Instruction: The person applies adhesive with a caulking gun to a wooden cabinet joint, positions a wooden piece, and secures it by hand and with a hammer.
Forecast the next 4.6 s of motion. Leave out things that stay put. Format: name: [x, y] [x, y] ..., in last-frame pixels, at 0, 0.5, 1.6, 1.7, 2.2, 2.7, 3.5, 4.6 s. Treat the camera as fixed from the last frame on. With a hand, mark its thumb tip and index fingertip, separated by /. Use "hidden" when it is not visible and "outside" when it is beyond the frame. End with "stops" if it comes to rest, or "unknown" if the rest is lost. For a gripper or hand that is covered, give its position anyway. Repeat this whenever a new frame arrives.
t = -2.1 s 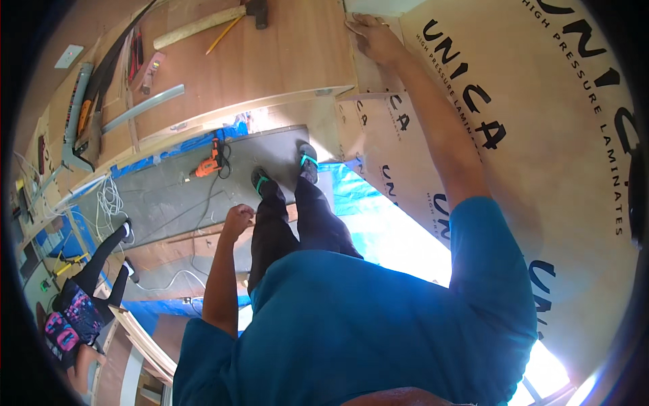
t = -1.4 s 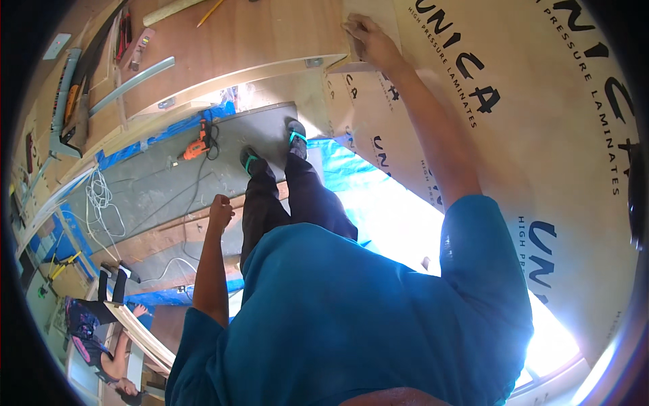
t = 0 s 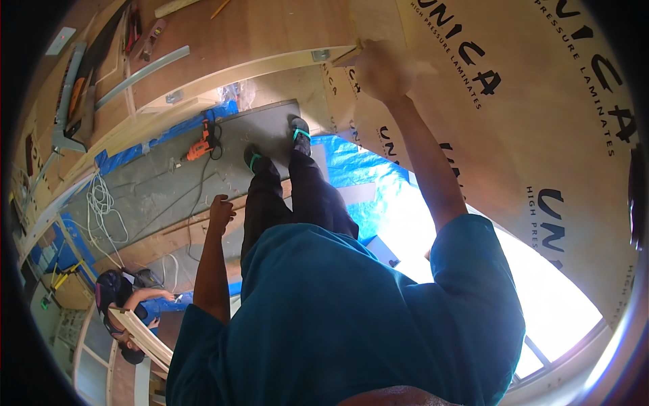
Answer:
left hand: [230, 205]/[227, 197] [231, 204]/[228, 196] [237, 208]/[232, 200] [232, 202]/[227, 193] [239, 213]/[236, 206] [226, 210]/[226, 206] [230, 187]/[228, 179] [361, 6]/outside
right hand: [368, 68]/[367, 42] [364, 92]/[355, 70] [351, 6]/outside [350, 4]/outside outside outside outside [366, 13]/outside

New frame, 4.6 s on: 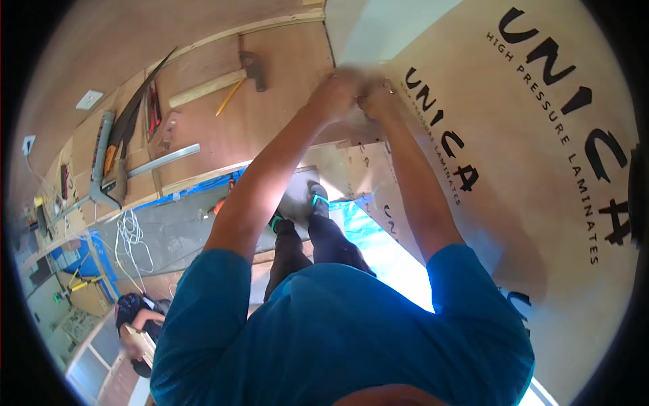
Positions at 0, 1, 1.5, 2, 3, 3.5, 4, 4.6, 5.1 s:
claw hammer with wooden handle: [219, 83] [219, 83] [219, 83] [219, 83] [219, 83] [219, 83] [219, 83] [225, 83] [238, 68]
left hand: [349, 93]/[361, 72] [269, 304]/[268, 304] [220, 279]/[219, 276] [328, 273]/[332, 273] [235, 293]/[236, 290] [221, 274]/[223, 270] [221, 244]/[220, 241] [212, 92]/[214, 72] [218, 85]/[220, 66]
right hand: [361, 94]/[367, 74] [374, 57]/[375, 54] [234, 116]/[233, 110] [225, 176]/[227, 175] [378, 120]/[383, 101] [363, 138]/[354, 108] [359, 135]/[347, 106] [375, 131]/[362, 104] [370, 129]/[358, 102]

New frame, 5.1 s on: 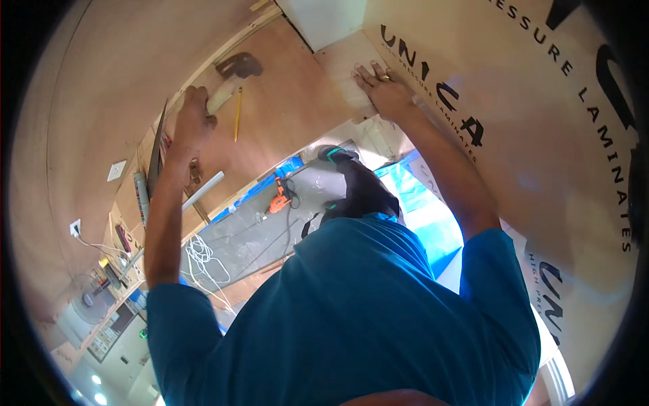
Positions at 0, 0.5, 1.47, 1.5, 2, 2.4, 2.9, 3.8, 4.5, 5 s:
claw hammer with wooden handle: [222, 94] [326, 52] [297, 71] [296, 71] [293, 76] [252, 145] [240, 184] [246, 131] [259, 132] [259, 132]
left hand: [213, 114]/[208, 98] [316, 67]/[323, 42] [290, 85]/[294, 59] [290, 84]/[294, 59] [286, 89]/[289, 64] [266, 159]/[253, 138] [256, 193]/[242, 178] [255, 122]/[242, 110] [271, 190]/[263, 184] [331, 276]/[328, 274]
right hand: [378, 96]/[355, 74] [377, 100]/[355, 74] [380, 97]/[354, 71] [380, 95]/[354, 70] [374, 99]/[355, 74] [358, 76]/[335, 56] [340, 68]/[328, 59] [277, 130]/[279, 130] [272, 133]/[278, 126] [293, 190]/[297, 190]

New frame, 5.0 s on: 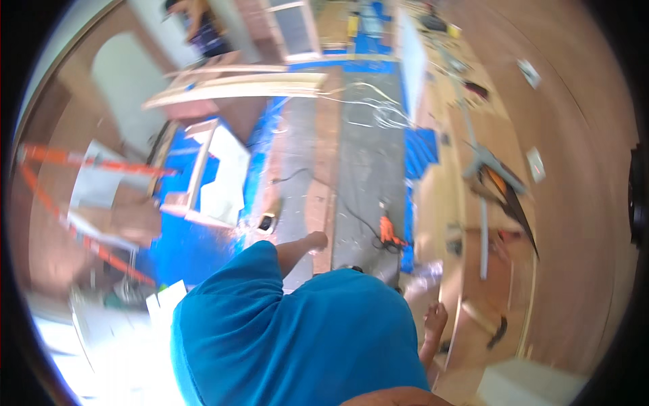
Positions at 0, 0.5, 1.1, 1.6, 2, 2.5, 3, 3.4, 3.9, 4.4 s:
left hand: [315, 252]/[318, 250] [295, 266]/[298, 265] [303, 247]/[304, 247] [375, 190]/[374, 192] [357, 253]/[356, 252] [362, 260]/[361, 260] [376, 317]/[385, 307] [416, 363]/[426, 350] [419, 367]/[430, 355] [418, 371]/[431, 357]
right hand: [432, 305]/[429, 307] [396, 270]/[396, 273] [412, 271]/[410, 271] [326, 357]/[322, 357] [354, 354]/[355, 355] [397, 357]/[400, 355] [417, 385]/[441, 395] [434, 391]/[462, 387] stops

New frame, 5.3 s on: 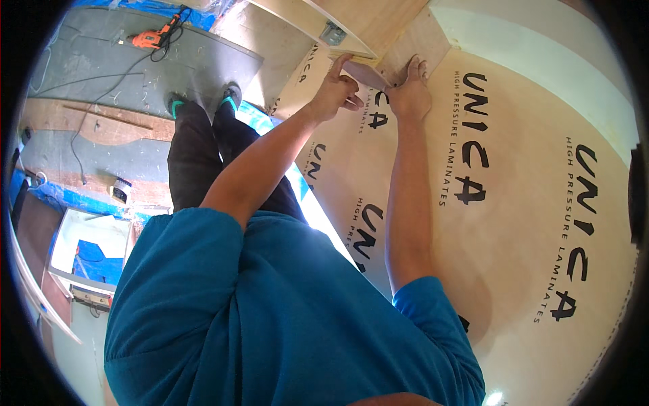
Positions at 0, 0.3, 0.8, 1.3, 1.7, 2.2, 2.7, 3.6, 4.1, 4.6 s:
left hand: [356, 91]/[348, 58] [363, 96]/[358, 61] [377, 115]/[393, 83] [328, 74]/[324, 57] [339, 77]/[334, 55] [330, 74]/[326, 55] [344, 82]/[339, 56] [336, 82]/[321, 56] [355, 90]/[333, 58] [383, 98]/[360, 61]

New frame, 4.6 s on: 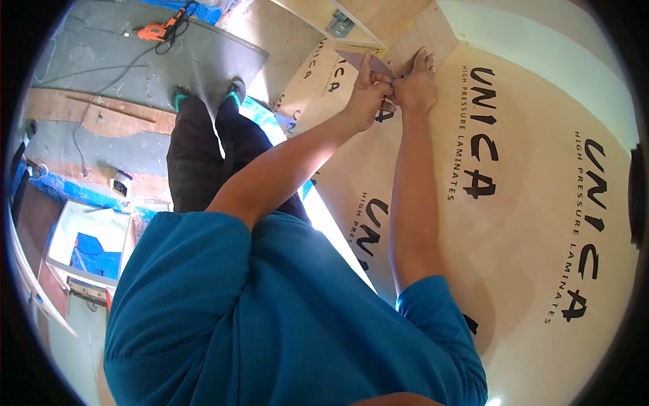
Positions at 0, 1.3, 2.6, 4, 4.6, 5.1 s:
left hand: [389, 91]/[366, 54] [347, 71]/[346, 48] [354, 101]/[372, 74] outside [423, 7]/[427, 3] outside
right hand: [400, 77]/[425, 50] [397, 74]/[420, 47] [394, 69]/[417, 48] [394, 67]/[408, 49] [396, 69]/[409, 54] [399, 67]/[411, 49]

